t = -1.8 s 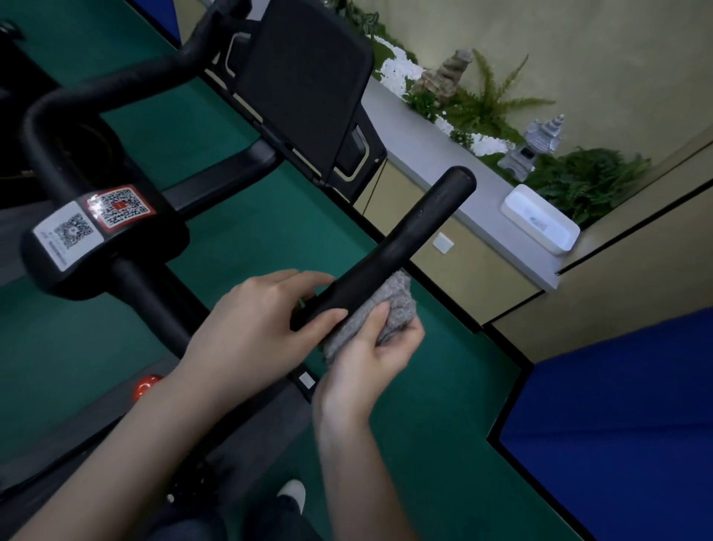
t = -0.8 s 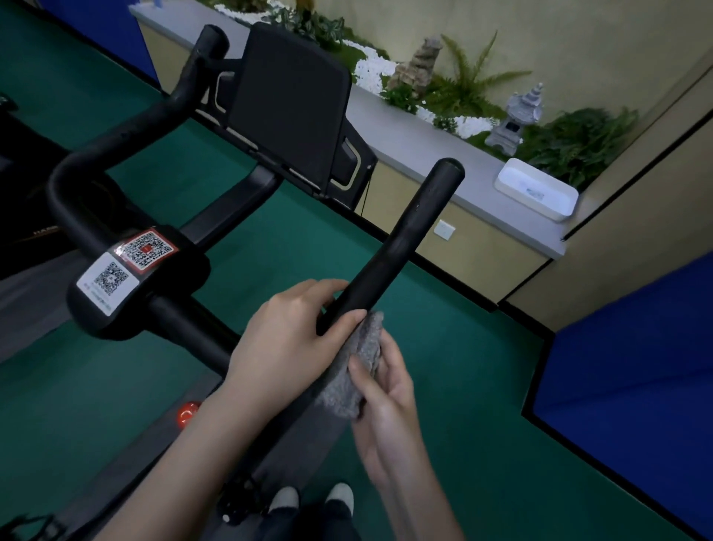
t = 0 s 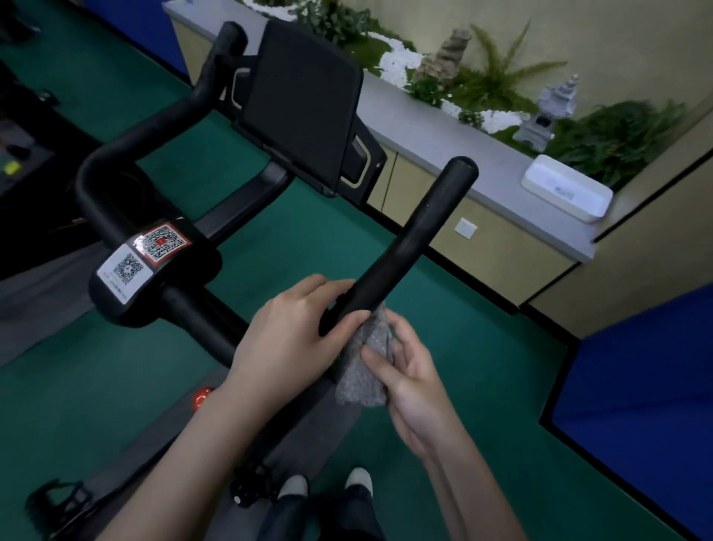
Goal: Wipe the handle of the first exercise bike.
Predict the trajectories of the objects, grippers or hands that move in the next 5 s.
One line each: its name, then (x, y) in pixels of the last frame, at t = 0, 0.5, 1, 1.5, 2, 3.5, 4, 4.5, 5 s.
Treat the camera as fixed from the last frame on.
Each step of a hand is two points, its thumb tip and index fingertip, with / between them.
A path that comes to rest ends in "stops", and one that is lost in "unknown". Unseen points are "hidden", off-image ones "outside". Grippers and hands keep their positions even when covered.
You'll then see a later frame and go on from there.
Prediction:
grey cleaning cloth: (363, 366) (383, 335) (385, 327) (412, 302) (407, 290) (372, 261) (375, 252) (364, 258) (346, 267)
left hand: (368, 310)/(360, 281) (370, 309)/(359, 277) (370, 307)/(356, 280) (368, 307)/(357, 280) (366, 306)/(357, 283) (361, 302)/(352, 283) (362, 305)/(352, 289) (360, 303)/(347, 288) (359, 305)/(346, 288)
right hand: (358, 348)/(362, 310) (372, 321)/(373, 290) (379, 309)/(375, 284) (417, 288)/(431, 268) (414, 276)/(427, 255) (364, 255)/(359, 243) (367, 234)/(371, 234) (356, 243)/(354, 238) (336, 272)/(333, 271)

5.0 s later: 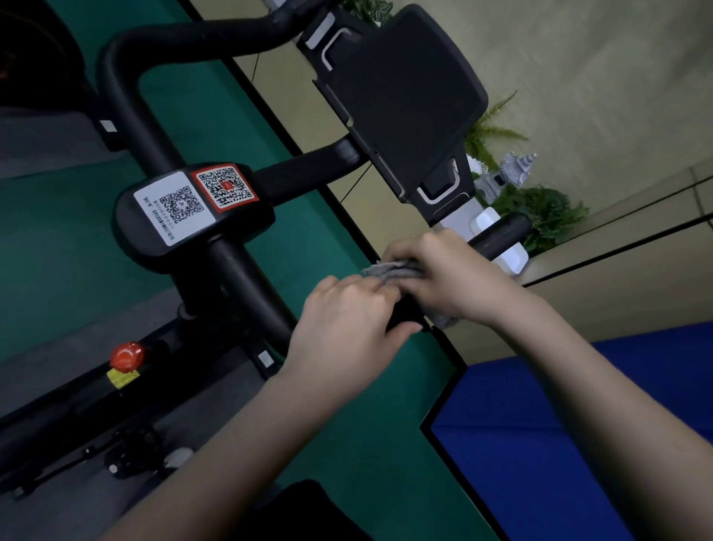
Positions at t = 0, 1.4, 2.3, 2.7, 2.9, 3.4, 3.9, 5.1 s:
grey cleaning cloth: (401, 274) (507, 252) (484, 277) (445, 302) (446, 301) (451, 298) (490, 268) (454, 232)
left hand: (424, 318)/(400, 295) (441, 287)/(432, 268) (449, 288)/(445, 261) (447, 288)/(444, 261) (448, 287)/(445, 260) (447, 289)/(448, 263) (448, 286)/(445, 260) (448, 287)/(441, 263)
right hand: (390, 276)/(386, 274) (509, 258)/(531, 254) (485, 278)/(496, 273) (445, 289)/(451, 280) (452, 287)/(451, 276) (461, 278)/(460, 272) (510, 246)/(505, 236) (449, 233)/(448, 227)

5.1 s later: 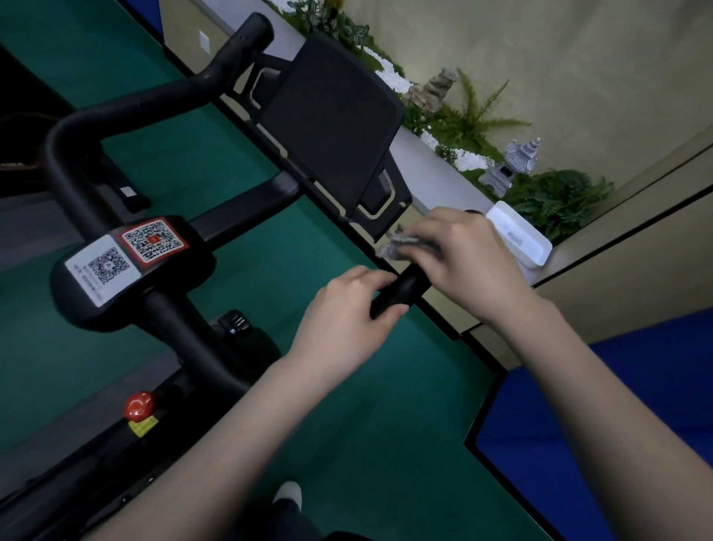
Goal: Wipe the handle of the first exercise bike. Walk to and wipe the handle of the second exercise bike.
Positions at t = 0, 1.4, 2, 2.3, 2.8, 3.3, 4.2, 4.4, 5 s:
grey cleaning cloth: (403, 244) (463, 202) (491, 245) (458, 269) (434, 303) (430, 359) outside outside outside
left hand: (405, 303)/(399, 277) (442, 273)/(436, 234) (436, 273)/(438, 235) (435, 275)/(440, 236) (433, 279)/(440, 240) (414, 309)/(413, 269) (488, 489)/(483, 445) (519, 524)/(510, 481) (529, 483)/(506, 445)
right hand: (397, 246)/(398, 240) (461, 186)/(459, 183) (494, 224)/(493, 217) (464, 246)/(464, 235) (437, 277)/(435, 264) (435, 342)/(428, 340) outside outside outside

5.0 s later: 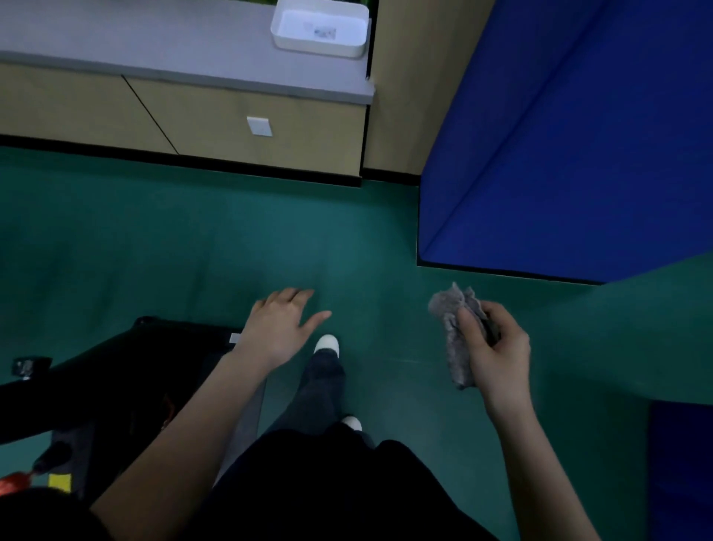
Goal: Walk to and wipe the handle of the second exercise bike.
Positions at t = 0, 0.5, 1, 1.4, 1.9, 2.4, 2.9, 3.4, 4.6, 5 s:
grey cleaning cloth: (459, 329) (361, 166) (325, 68) (295, 7) outside outside outside outside outside outside
left hand: (325, 312)/(308, 288) (285, 206)/(271, 203) (247, 142)/(232, 149) (226, 99)/(208, 105) (119, 81)/(103, 94) (18, 98)/(9, 118) outside outside outside outside
right hand: (460, 312)/(459, 313) (361, 150)/(358, 148) (320, 54)/(317, 58) outside outside outside outside outside outside outside

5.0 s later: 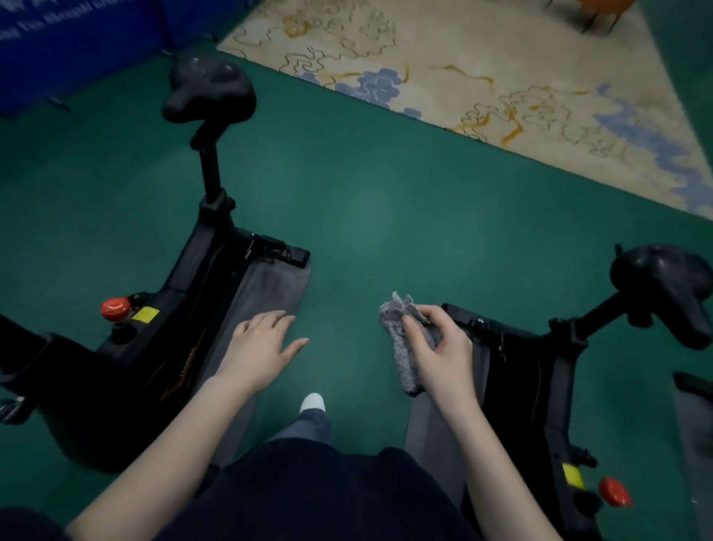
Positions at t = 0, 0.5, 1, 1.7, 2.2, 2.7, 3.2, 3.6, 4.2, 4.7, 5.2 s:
grey cleaning cloth: (403, 335) (312, 237) (280, 149) (206, 160) (127, 209) outside outside outside hidden hidden hidden
left hand: (305, 335)/(293, 309) (244, 282)/(224, 269) (226, 231)/(197, 237) (202, 273)/(170, 298) (164, 352)/(134, 386) (129, 420)/(100, 465) (44, 455)/(15, 520) outside unknown
right hand: (405, 318)/(403, 316) (305, 222)/(302, 221) (270, 142)/(267, 140) (190, 160)/(190, 154) (106, 209)/(104, 208) outside outside outside unknown

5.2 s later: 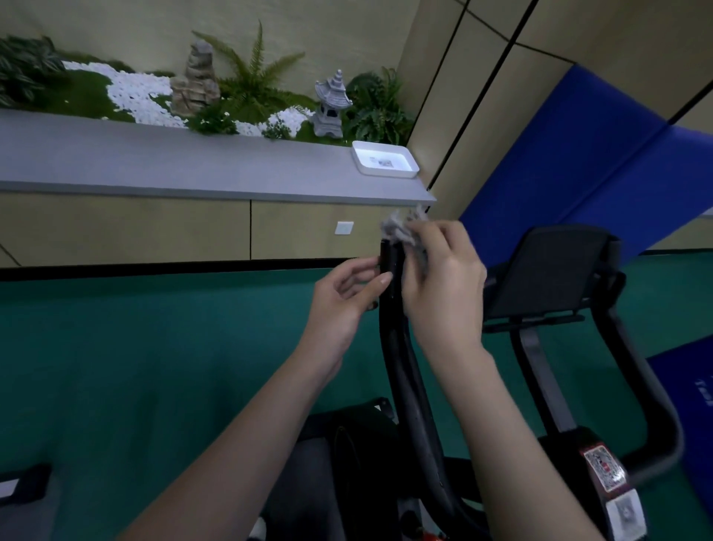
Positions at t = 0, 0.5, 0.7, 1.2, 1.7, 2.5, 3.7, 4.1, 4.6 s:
grey cleaning cloth: (405, 232) (408, 280) (415, 279) (427, 238) (413, 280) (415, 333) (354, 302) (349, 302) (352, 314)
left hand: (387, 275)/(384, 259) (379, 276)/(382, 261) (380, 274)/(383, 263) (379, 274)/(382, 262) (380, 273)/(382, 263) (382, 274)/(382, 263) (390, 335)/(385, 330) (396, 340)/(386, 336) (399, 340)/(385, 334)
right hand: (416, 244)/(413, 229) (414, 280)/(413, 265) (423, 278)/(422, 265) (436, 222)/(434, 213) (427, 254)/(419, 254) (421, 308)/(414, 319) (358, 297)/(352, 291) (347, 296)/(349, 286) (351, 309)/(359, 297)

